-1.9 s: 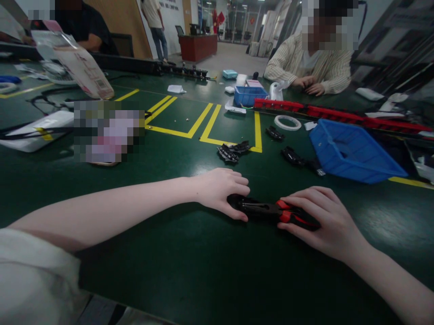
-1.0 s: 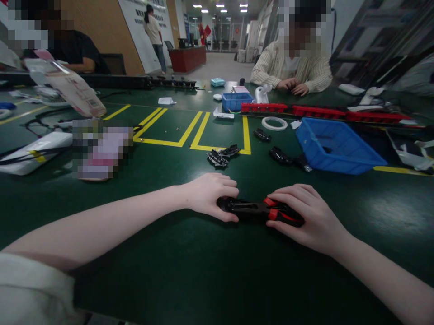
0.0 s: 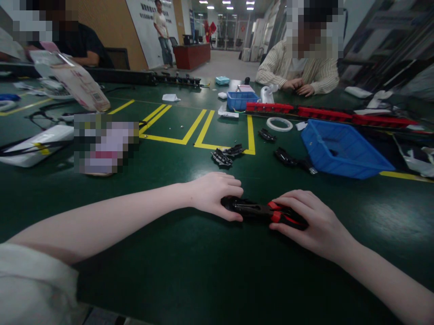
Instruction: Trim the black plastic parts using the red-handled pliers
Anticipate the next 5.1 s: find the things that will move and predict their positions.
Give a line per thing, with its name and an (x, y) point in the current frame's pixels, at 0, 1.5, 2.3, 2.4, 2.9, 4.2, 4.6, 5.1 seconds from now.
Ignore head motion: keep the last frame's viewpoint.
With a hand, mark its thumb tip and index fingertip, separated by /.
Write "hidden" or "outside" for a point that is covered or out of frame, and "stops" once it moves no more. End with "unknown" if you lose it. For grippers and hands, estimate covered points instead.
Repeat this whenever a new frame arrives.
red-and-black handled pliers: (273, 212) (276, 211) (276, 211) (276, 211) (273, 212) (275, 213) (282, 210) (284, 202)
right hand: (275, 223)/(273, 205) (279, 220)/(277, 201) (278, 221)/(276, 203) (278, 221)/(276, 203) (276, 223)/(273, 203) (281, 221)/(275, 205) (286, 218)/(282, 199) (284, 210)/(285, 190)

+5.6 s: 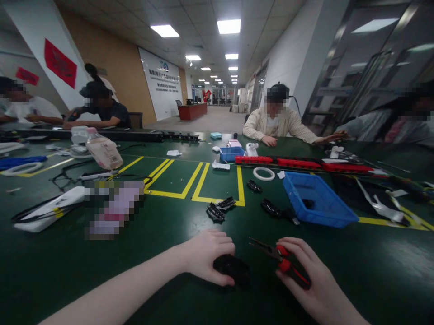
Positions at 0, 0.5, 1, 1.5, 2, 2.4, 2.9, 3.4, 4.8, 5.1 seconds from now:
red-and-black handled pliers: (281, 258) (282, 269) (272, 269) (273, 270) (273, 270) (273, 269) (271, 275) (263, 266) (270, 267) (267, 270)
black plastic part: (231, 268) (230, 263) (229, 263) (230, 262) (230, 262) (229, 263) (235, 280) (233, 278) (231, 281) (228, 279)
left hand: (231, 290)/(227, 261) (232, 280)/(225, 259) (232, 281)/(225, 259) (231, 280)/(229, 257) (231, 278)/(229, 257) (232, 279)/(228, 258) (240, 295)/(230, 273) (237, 292)/(227, 273) (237, 300)/(223, 275) (234, 300)/(222, 277)
right hand: (279, 267)/(275, 246) (283, 273)/(269, 260) (273, 273)/(263, 264) (270, 271)/(259, 250) (270, 273)/(259, 252) (270, 273)/(261, 255) (262, 269)/(265, 269) (255, 268)/(254, 252) (271, 279)/(267, 249) (266, 284)/(266, 253)

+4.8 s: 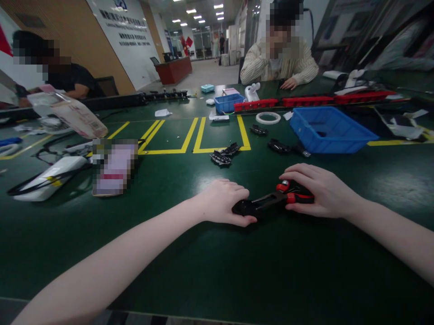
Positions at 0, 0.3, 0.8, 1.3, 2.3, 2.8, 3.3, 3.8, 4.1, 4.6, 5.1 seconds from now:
red-and-black handled pliers: (284, 194) (281, 196) (276, 199) stops
right hand: (285, 203)/(279, 180) (281, 206)/(280, 182) (277, 209)/(275, 185) (277, 211)/(276, 190) (284, 196)/(275, 188) (282, 193)/(275, 188) stops

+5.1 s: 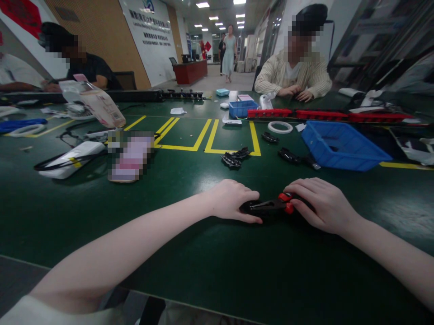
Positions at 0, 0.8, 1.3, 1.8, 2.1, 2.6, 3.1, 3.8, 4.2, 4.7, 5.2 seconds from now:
right hand: (292, 200)/(285, 195) (297, 197)/(286, 189) (297, 198)/(289, 192) (298, 201)/(287, 193) (301, 198)/(289, 192) (298, 199)/(288, 193) (295, 202)/(283, 195) (289, 212)/(282, 194) (292, 209)/(284, 192) (295, 205)/(285, 193) (297, 200)/(286, 196)

